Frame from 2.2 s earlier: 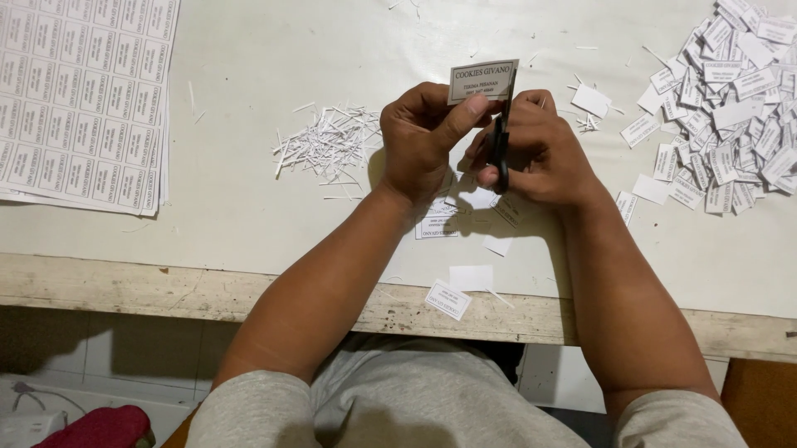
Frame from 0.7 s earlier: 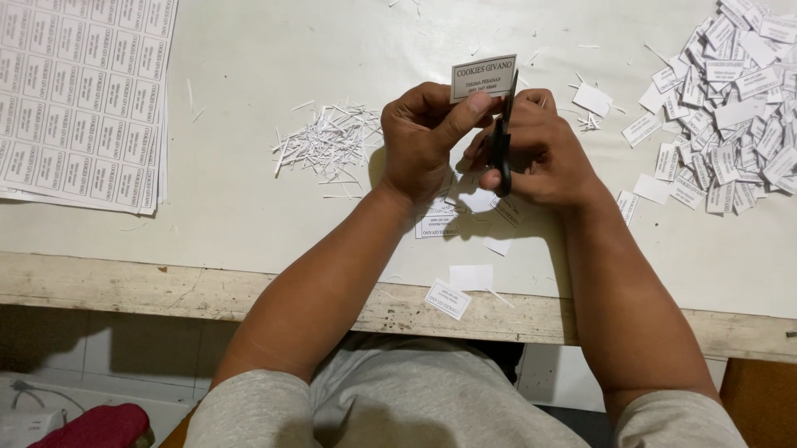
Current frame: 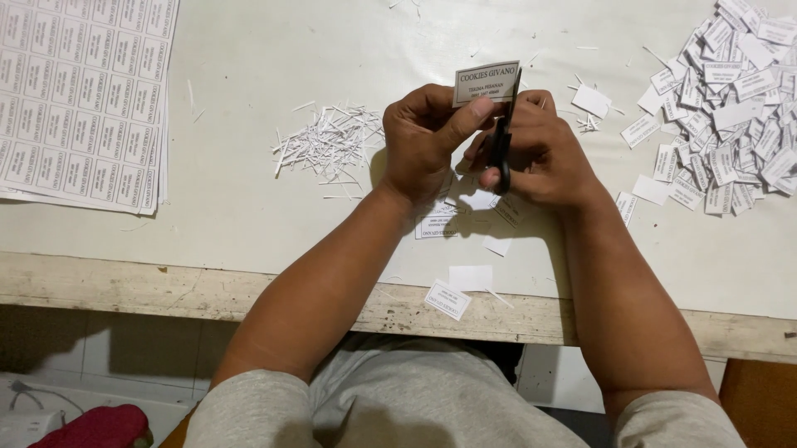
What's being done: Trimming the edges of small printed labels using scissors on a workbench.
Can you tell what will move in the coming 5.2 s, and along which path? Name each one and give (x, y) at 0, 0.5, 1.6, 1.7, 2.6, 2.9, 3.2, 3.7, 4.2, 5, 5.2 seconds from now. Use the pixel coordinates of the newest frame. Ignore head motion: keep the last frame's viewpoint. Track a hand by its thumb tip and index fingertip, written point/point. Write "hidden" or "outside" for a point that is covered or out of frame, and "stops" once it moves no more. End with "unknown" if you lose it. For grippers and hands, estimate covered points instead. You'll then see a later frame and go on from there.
small stack of printed labels: (486, 83) (488, 88) (472, 82) (473, 89) (484, 80) (470, 69) (473, 73) (481, 89) (463, 87) (489, 78) (491, 80)
left hand: (484, 107)/(477, 111) (483, 106)/(475, 111) (478, 102)/(469, 69) (472, 102)/(461, 79) (480, 97)/(472, 83) (478, 94)/(470, 79) (477, 91)/(479, 92) (485, 106)/(471, 94) (460, 98)/(451, 83) (483, 101)/(470, 87) (487, 106)/(473, 88)

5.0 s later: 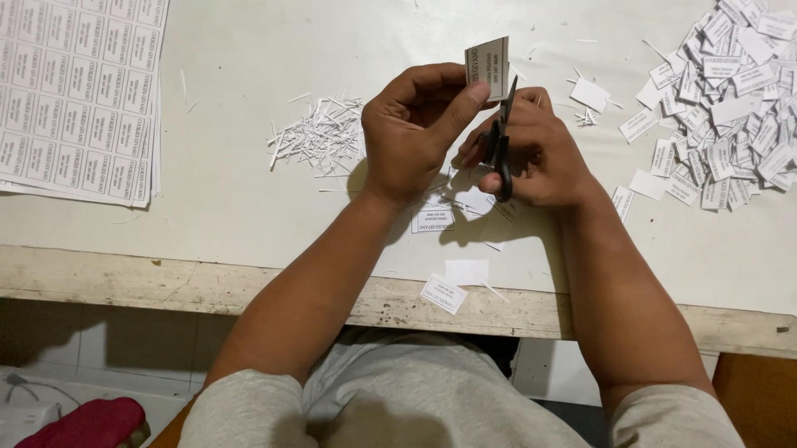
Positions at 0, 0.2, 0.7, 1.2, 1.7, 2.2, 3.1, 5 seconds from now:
small stack of printed labels: (487, 70) (488, 72) (487, 76) (486, 75) (484, 75) (493, 86) (495, 93) (455, 72)
left hand: (480, 93)/(467, 79) (484, 98)/(470, 80) (481, 100)/(469, 83) (481, 99)/(467, 81) (480, 98)/(467, 82) (488, 107)/(475, 90) (492, 115)/(481, 93) (462, 90)/(463, 84)
right hand: (478, 187)/(468, 167) (479, 187)/(470, 166) (477, 192)/(467, 168) (475, 194)/(468, 172) (468, 185)/(469, 174) (474, 186)/(471, 171) (475, 178)/(476, 165) (625, 440)/(603, 420)

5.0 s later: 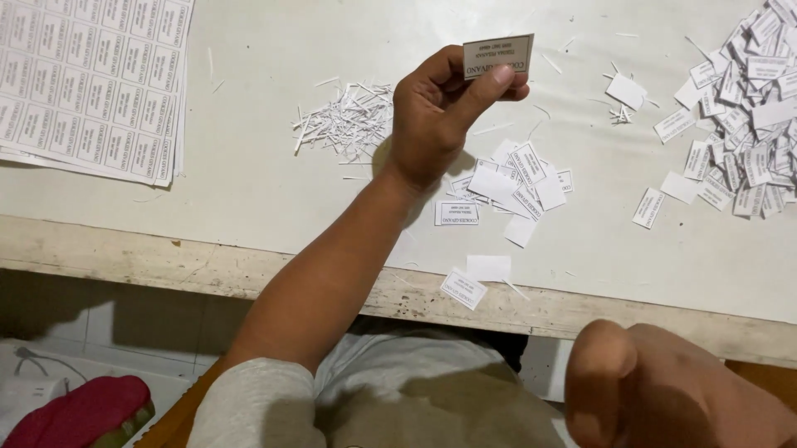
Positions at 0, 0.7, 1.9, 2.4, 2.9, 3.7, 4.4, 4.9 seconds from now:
small stack of printed labels: (498, 57) (502, 58) (497, 67) (500, 69) (497, 69) (495, 68) (506, 94) (509, 104)
black scissors: hidden (525, 124) (516, 119) (518, 116) (517, 117) (514, 119) (633, 80) (631, 72)
left hand: (505, 76)/(505, 70) (510, 81)/(507, 74) (507, 86)/(504, 75) (509, 86)/(503, 75) (507, 86)/(506, 77) (506, 84)/(503, 81) (518, 103)/(512, 109) (518, 109)/(519, 116)
right hand: (674, 444)/(647, 422) (501, 171)/(489, 143) (493, 171)/(486, 153) (487, 172)/(487, 152) (487, 165)/(493, 160) (486, 159)/(495, 153) (560, 92)/(626, 69) (562, 88)/(631, 60)

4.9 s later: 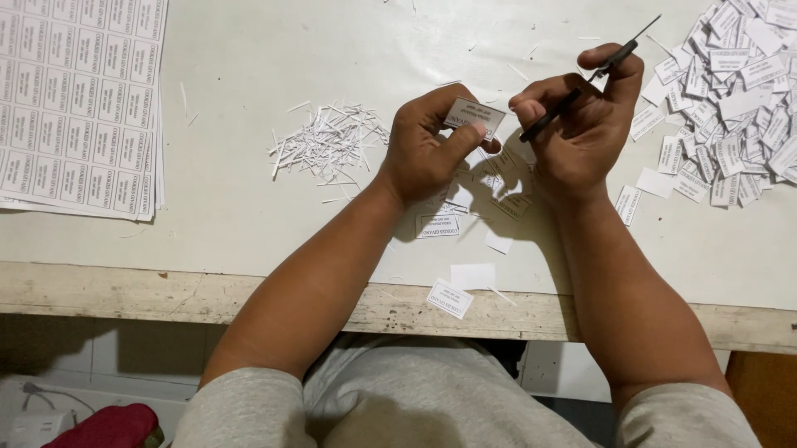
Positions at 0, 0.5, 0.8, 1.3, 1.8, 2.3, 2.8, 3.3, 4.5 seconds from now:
small stack of printed labels: (474, 119) (461, 87) (461, 80) (465, 83) (464, 83) (463, 84) (465, 87) (465, 87) (486, 107)
black scissors: (589, 81) (522, 112) (491, 133) (493, 133) (493, 132) (491, 130) (493, 129) (491, 128) (582, 87)
left hand: (483, 124)/(485, 130) (471, 100)/(476, 105) (470, 99)/(471, 100) (474, 102)/(476, 95) (474, 101)/(475, 98) (472, 102)/(472, 97) (475, 104)/(474, 99) (475, 106)/(474, 97) (491, 117)/(475, 130)
right hand: (525, 101)/(588, 70) (485, 164)/(486, 124) (468, 183)/(468, 157) (471, 184)/(468, 165) (471, 184)/(469, 165) (465, 181)/(476, 171) (463, 178)/(476, 173) (463, 175)/(476, 170) (515, 113)/(573, 79)

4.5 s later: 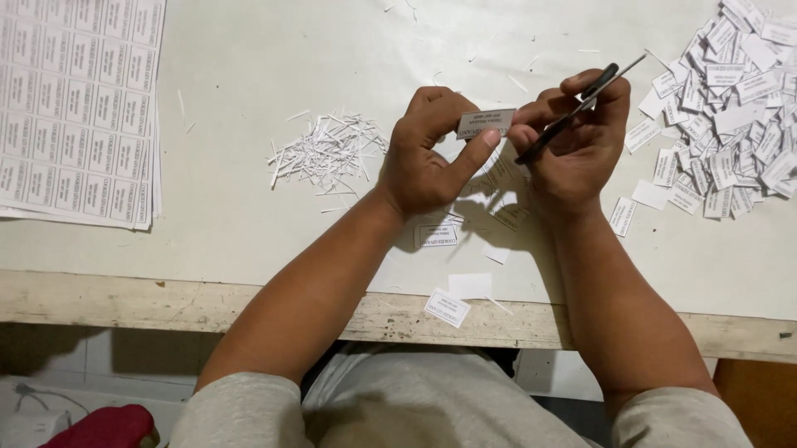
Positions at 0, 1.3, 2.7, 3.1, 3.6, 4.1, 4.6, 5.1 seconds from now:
small stack of printed labels: (486, 124) (466, 81) (466, 85) (464, 85) (473, 95) (478, 104) (484, 110) (465, 91)
black scissors: (580, 107) (492, 129) (489, 142) (490, 139) stops
left hand: (490, 135)/(475, 147) (461, 100)/(463, 102) (462, 103)/(458, 107) (463, 103)/(459, 107) (468, 109)/(463, 111) (473, 117)/(462, 134) (478, 121)/(466, 135) (465, 107)/(461, 115)
right hand: (514, 130)/(572, 98) (469, 180)/(465, 164) (466, 192)/(473, 185) (463, 186)/(473, 181) (466, 186)/(473, 177) (473, 187)/(477, 176) (475, 188)/(478, 177) (477, 195)/(473, 177)

